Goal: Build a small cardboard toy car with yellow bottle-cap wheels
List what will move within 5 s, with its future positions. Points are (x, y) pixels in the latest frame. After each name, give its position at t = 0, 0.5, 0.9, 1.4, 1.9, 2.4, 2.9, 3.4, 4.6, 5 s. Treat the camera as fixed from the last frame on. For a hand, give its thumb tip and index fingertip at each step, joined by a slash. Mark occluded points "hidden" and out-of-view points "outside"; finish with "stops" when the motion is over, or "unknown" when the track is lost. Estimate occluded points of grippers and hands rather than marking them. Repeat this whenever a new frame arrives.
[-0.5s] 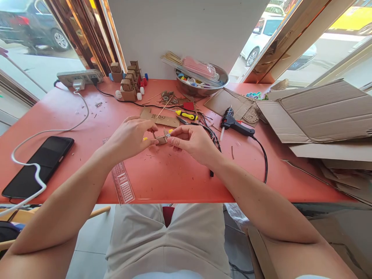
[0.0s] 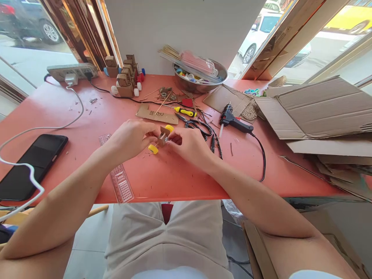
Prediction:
left hand: (151, 137)/(157, 139) (154, 136)/(157, 140) (156, 136)/(156, 140) (155, 137)/(155, 142) (156, 136)/(157, 142) (157, 136)/(157, 141) (149, 124)/(154, 124) (148, 137)/(155, 132) (153, 138)/(155, 125) (136, 111)/(138, 111)
right hand: (164, 142)/(164, 144) (160, 140)/(164, 145) (162, 139)/(157, 139) (163, 142)/(156, 140) (165, 137)/(156, 141) (164, 139)/(159, 144) (172, 128)/(166, 125) (161, 136)/(155, 130) (162, 134)/(157, 116) (177, 125)/(172, 118)

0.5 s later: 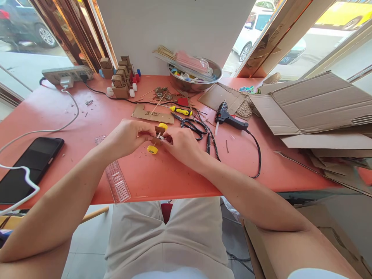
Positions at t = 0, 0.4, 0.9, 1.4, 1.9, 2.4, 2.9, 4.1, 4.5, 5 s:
yellow bottle cap: (163, 126) (161, 125) (161, 126) (162, 126) (163, 126) (166, 129) (168, 132) stops
L-shaped printed cardboard piece: (153, 115) (153, 115) (153, 115) (153, 115) (153, 115) (153, 115) (153, 115) (153, 115) (153, 115) (148, 106)
left hand: (150, 136)/(154, 139) (152, 136)/(153, 140) (151, 136)/(152, 141) (152, 136)/(153, 141) (152, 136)/(153, 140) (144, 124)/(150, 124) (145, 137)/(151, 132) (149, 138)/(151, 125) (132, 111)/(134, 111) (134, 113)/(136, 111)
right hand: (156, 140)/(161, 145) (158, 139)/(154, 138) (159, 141)/(153, 140) (161, 137)/(153, 141) (161, 139)/(156, 144) (168, 127)/(161, 125) (158, 136)/(151, 130) (158, 134)/(152, 116) (173, 124)/(168, 118) (165, 113)/(159, 118)

